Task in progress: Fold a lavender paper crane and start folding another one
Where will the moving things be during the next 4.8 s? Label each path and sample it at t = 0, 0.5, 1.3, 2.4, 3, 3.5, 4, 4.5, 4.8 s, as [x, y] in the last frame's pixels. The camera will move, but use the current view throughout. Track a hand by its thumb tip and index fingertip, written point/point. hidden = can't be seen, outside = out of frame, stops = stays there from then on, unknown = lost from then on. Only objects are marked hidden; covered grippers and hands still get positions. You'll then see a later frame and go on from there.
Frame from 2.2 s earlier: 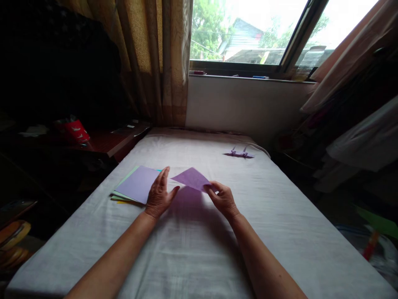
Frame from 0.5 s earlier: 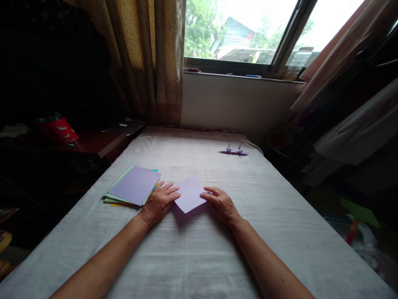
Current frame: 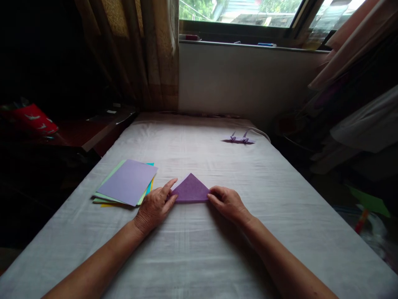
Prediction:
left hand: [173, 195]/[177, 180] [200, 213]/[203, 195] [201, 213]/[200, 192] [201, 211]/[199, 193] [201, 212]/[199, 192] [199, 213]/[203, 196] [198, 213]/[204, 197] [199, 215]/[204, 200] [191, 216]/[197, 200]
right hand: [209, 195]/[208, 198] [205, 192]/[208, 199] [206, 191]/[205, 195] [206, 191]/[204, 193] [205, 198]/[200, 195] [218, 205]/[212, 201] [212, 206]/[208, 196] [220, 205]/[215, 200] [220, 204]/[215, 199]

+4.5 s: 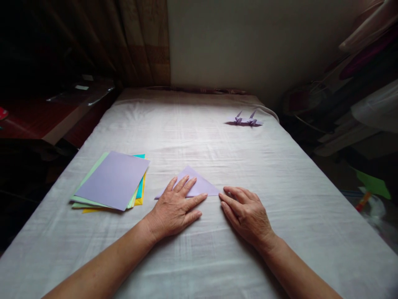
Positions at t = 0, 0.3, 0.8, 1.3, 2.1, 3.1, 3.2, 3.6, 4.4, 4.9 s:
left hand: [201, 214]/[206, 195] [191, 215]/[198, 196] [166, 221]/[173, 198] [154, 224]/[158, 200] [160, 224]/[162, 198] [183, 211]/[182, 192] [198, 213]/[195, 192] [193, 214]/[192, 190] [173, 191]/[171, 181] [172, 196]/[174, 198]
right hand: [225, 202]/[219, 195] [225, 201]/[219, 195] [225, 202]/[219, 195] [225, 202]/[219, 195] [225, 200]/[219, 192] [218, 206]/[216, 184] [218, 206]/[216, 185] [217, 206]/[216, 184] [205, 183]/[204, 175] [207, 182]/[206, 167]

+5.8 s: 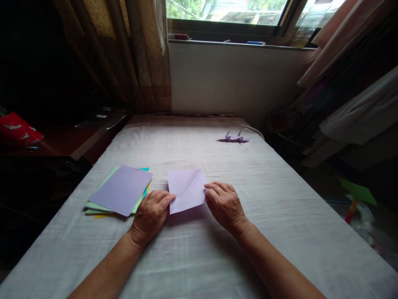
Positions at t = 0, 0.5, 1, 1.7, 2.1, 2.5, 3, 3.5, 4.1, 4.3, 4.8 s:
lavender square paper sheet: [187, 190] [193, 204] [192, 207] [193, 193] [188, 193] stops
left hand: [165, 202]/[175, 198] [179, 220]/[185, 217] [174, 215]/[186, 210] [182, 208]/[193, 201] [195, 228]/[199, 206] stops
right hand: [209, 194]/[206, 197] [210, 206]/[205, 203] [210, 207]/[205, 205] [209, 199]/[208, 202] [208, 196]/[206, 190] stops

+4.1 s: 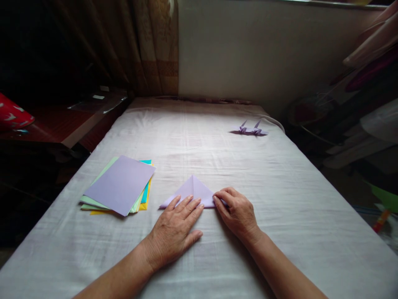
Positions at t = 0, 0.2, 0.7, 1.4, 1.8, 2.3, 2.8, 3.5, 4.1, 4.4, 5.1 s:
left hand: [200, 232]/[204, 208] [200, 232]/[204, 208] [200, 232]/[204, 208] [200, 230]/[205, 207] [198, 230]/[203, 208] [201, 230]/[204, 207] [184, 232]/[190, 207] [158, 233]/[161, 209] [159, 224]/[161, 210] [168, 211]/[161, 212] [190, 187]/[190, 175]

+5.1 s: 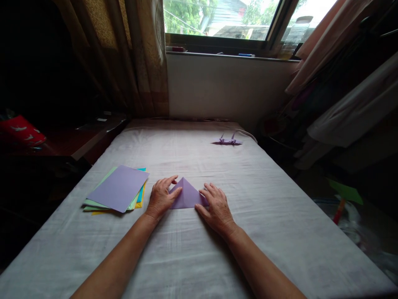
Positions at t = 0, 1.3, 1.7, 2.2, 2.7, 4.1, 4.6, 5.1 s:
lavender square paper sheet: [186, 196] [184, 195] [179, 196] [178, 192] [178, 199] [176, 188] stops
left hand: [178, 188]/[178, 178] [163, 208]/[168, 212] [158, 212]/[169, 208] [167, 203]/[174, 199] [168, 212]/[171, 210] [186, 218]/[186, 193] stops
right hand: [198, 205]/[198, 193] [201, 208]/[197, 210] [200, 209]/[194, 208] [196, 192]/[194, 194] [196, 207]/[186, 197] [190, 187]/[195, 194] stops

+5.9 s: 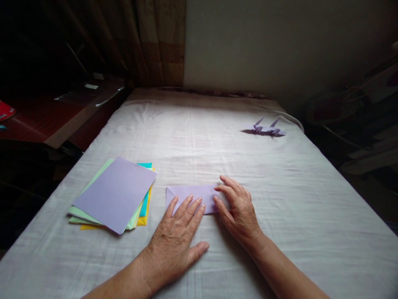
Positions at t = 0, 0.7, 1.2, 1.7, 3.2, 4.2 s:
lavender square paper sheet: [193, 197] [194, 197] [193, 198] [192, 200] [203, 210] [200, 213]
left hand: [207, 243]/[206, 207] [208, 243]/[206, 208] [191, 245]/[197, 213] [170, 251]/[173, 218] [171, 211]/[178, 190] [167, 225]/[183, 223]
right hand: [217, 198]/[215, 189] [217, 207]/[217, 202] [220, 207]/[220, 201] [219, 207]/[221, 200] [194, 204]/[182, 193] [238, 229]/[225, 227]

